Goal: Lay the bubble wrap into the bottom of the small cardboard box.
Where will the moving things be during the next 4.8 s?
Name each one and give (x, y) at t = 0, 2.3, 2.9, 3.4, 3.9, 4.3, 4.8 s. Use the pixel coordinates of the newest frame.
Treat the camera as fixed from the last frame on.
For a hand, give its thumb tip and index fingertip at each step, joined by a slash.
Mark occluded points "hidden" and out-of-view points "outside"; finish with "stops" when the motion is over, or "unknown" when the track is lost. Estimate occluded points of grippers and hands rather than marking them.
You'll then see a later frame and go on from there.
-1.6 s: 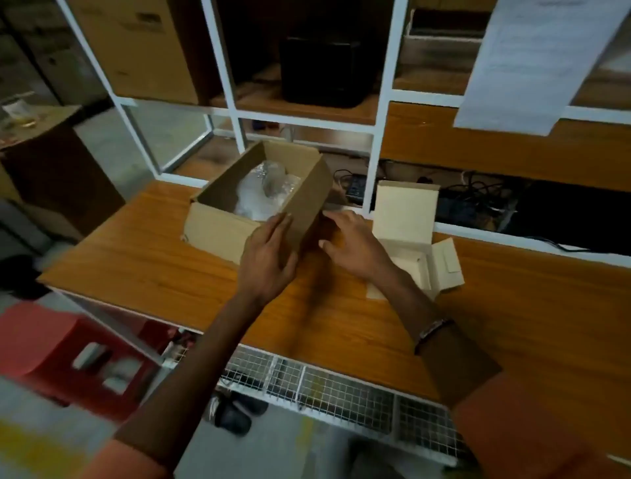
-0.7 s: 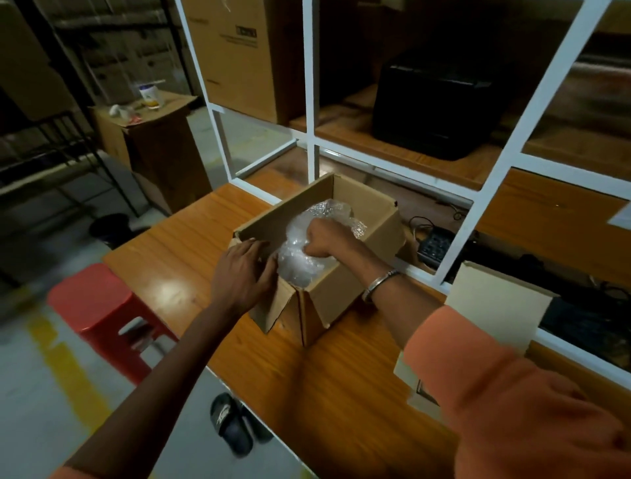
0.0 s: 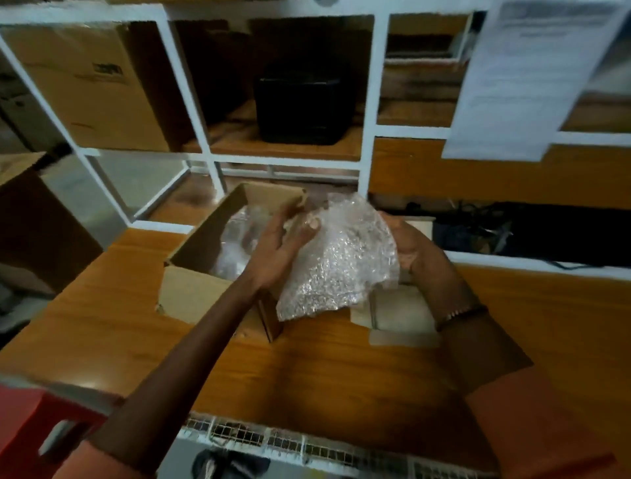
bubble wrap sheet: (340, 259) (406, 302) (403, 308) (396, 314) (394, 313) (398, 319) (398, 319)
right hand: (351, 220)/(350, 227) (503, 277)/(511, 286) (432, 313)/(423, 285) (422, 332)/(418, 310) (423, 324)/(420, 315) (413, 290)/(409, 281) (302, 225)/(298, 220)

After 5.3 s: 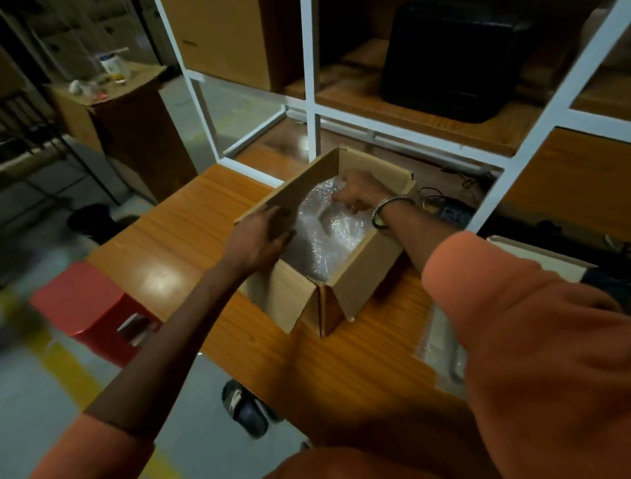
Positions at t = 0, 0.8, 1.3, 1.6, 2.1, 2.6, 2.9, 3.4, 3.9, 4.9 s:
bubble wrap sheet: (323, 219) (444, 133) (523, 256) (541, 346) (538, 365) (546, 357) (538, 341) (513, 362) (477, 357) (469, 353)
left hand: (293, 231)/(286, 210) (370, 161)/(367, 145) (513, 210)/(500, 206) (485, 290)/(471, 288) (450, 422)/(516, 350) (493, 330)/(497, 338) (453, 288)/(440, 298) (454, 311)/(440, 282) (462, 372)/(480, 335) (458, 363)/(453, 345)
right hand: (334, 198)/(341, 192) (549, 68)/(556, 74) outside outside outside outside outside (592, 367)/(589, 334) (525, 404)/(512, 356) (501, 391)/(504, 362)

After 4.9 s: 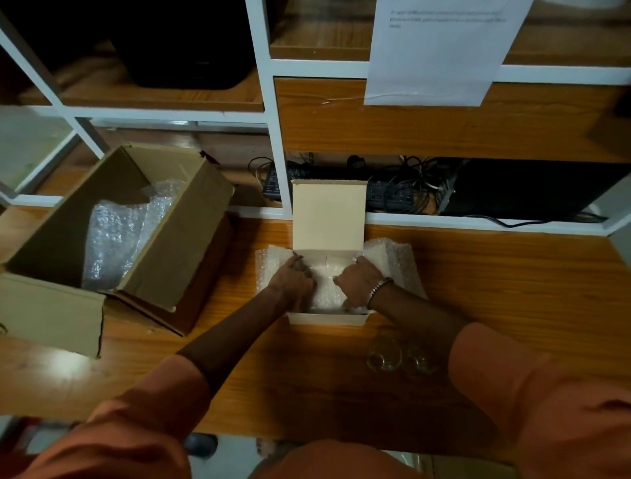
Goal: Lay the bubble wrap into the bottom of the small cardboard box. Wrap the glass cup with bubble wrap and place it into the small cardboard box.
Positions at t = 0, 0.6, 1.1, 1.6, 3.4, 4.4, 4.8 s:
bubble wrap sheet: (116, 240) (116, 240) (116, 240) (117, 245) (334, 282) (331, 285) (328, 284)
left hand: (306, 299)/(302, 286) (304, 291)/(307, 279) (103, 218)/(106, 204) (63, 216)/(55, 190) (279, 244)/(276, 232) (307, 300)/(299, 286) (308, 301)/(302, 289)
right hand: (342, 305)/(342, 281) (340, 292)/(331, 278) (154, 183)/(158, 184) (115, 218)/(116, 213) (388, 252)/(396, 238) (344, 303)/(337, 280) (344, 308)/(331, 284)

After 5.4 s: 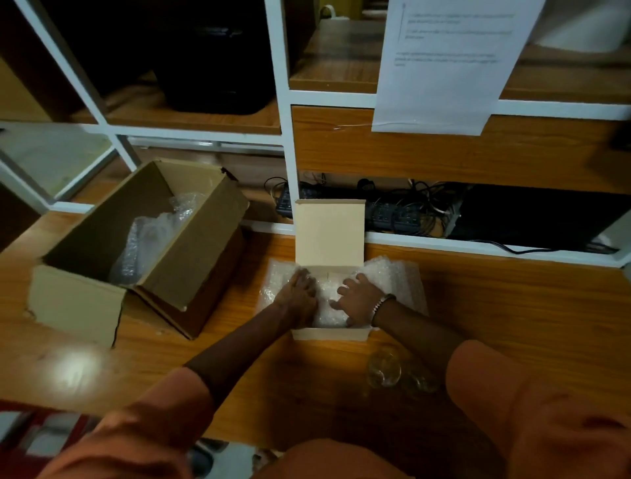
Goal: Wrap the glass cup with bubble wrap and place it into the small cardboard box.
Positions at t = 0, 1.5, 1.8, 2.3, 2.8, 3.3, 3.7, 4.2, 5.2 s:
bubble wrap sheet: (331, 298) (370, 371) stops
bubble wrap sheet: (146, 245) (156, 203) (250, 220) (321, 333) (340, 392) (336, 400) (292, 419) (315, 423) (347, 418)
clear glass cup: (385, 368) (385, 368) (385, 368) (385, 368) (383, 369) (382, 370) (381, 371) (381, 352) (341, 351)
left hand: (313, 316)/(314, 296) (142, 195)/(148, 194) (202, 212)/(205, 191) (293, 291)/(300, 291) (331, 373)/(326, 309) (351, 368)/(336, 375) (289, 378)/(299, 365) (292, 384)/(295, 370) (318, 376)/(322, 350)
right hand: (346, 321)/(333, 299) (155, 133)/(149, 135) (287, 159)/(277, 163) (345, 342)/(346, 292) (374, 380)/(367, 355) (367, 367)/(370, 344) (385, 352)/(387, 343) (393, 346)/(389, 345) (341, 361)/(351, 328)

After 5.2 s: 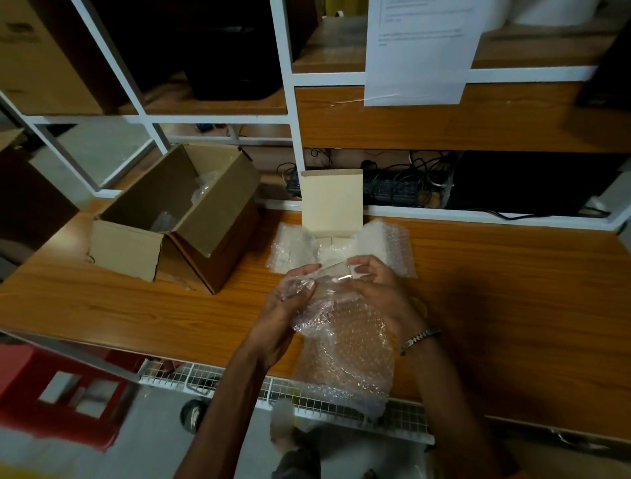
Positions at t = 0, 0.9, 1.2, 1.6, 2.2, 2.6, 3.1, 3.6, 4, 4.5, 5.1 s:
bubble wrap sheet: (341, 336) (334, 331) (351, 318) (367, 313) (344, 303) (362, 297) (346, 286) (355, 292) (357, 279) (354, 264) (345, 271)
clear glass cup: (335, 281) (346, 290) (351, 270) (354, 271) (347, 265) (361, 264) (354, 267) (360, 268) (359, 273) (353, 262) (345, 257)
left hand: (314, 290)/(318, 274) (332, 268)/(340, 274) (337, 276)/(337, 257) (331, 261)/(331, 235) (348, 280)/(344, 247) (346, 253)/(342, 237) (354, 276)/(352, 244) (337, 252)/(350, 258) (352, 295)/(355, 264) (343, 269)/(342, 236) (310, 245)/(318, 242)
right hand: (334, 283)/(344, 264) (368, 277)/(352, 264) (390, 254)/(365, 243) (357, 276)/(358, 247) (363, 272)/(359, 234) (367, 271)/(369, 242) (369, 261)/(363, 242) (363, 291)/(365, 251) (360, 292)/(355, 238) (359, 286)/(363, 247) (364, 289)/(367, 254)

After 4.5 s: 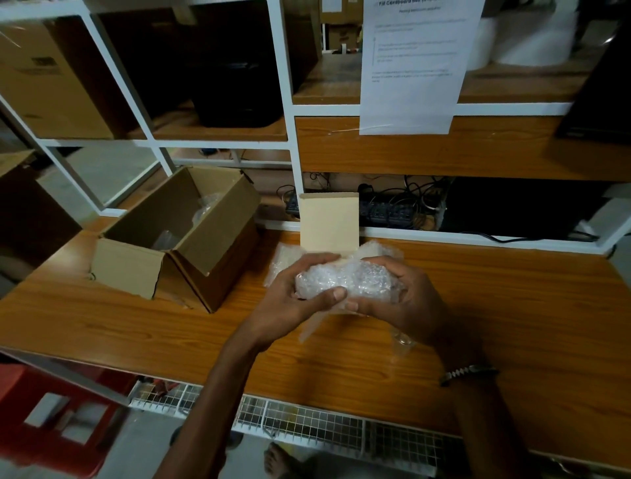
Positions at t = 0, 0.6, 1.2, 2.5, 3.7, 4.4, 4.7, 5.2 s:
bubble wrap sheet: (347, 283) (339, 290) (345, 278) (380, 267) (339, 270) (327, 265) (327, 265) (320, 273)
clear glass cup: (347, 281) (339, 276) (345, 272) (380, 267) (339, 270) (327, 265) (327, 265) (320, 273)
left hand: (337, 288)/(336, 256) (306, 265)/(314, 262) (335, 285)/(319, 270) (370, 286)/(363, 244) (336, 274)/(328, 247) (325, 272)/(313, 259) (312, 272)/(296, 257) (295, 274)/(276, 264)
right hand: (352, 305)/(357, 267) (358, 309)/(360, 274) (378, 275)/(384, 253) (389, 251)/(400, 243) (352, 257)/(345, 250) (318, 253)/(331, 251) (316, 249)/(335, 243) (305, 271)/(331, 255)

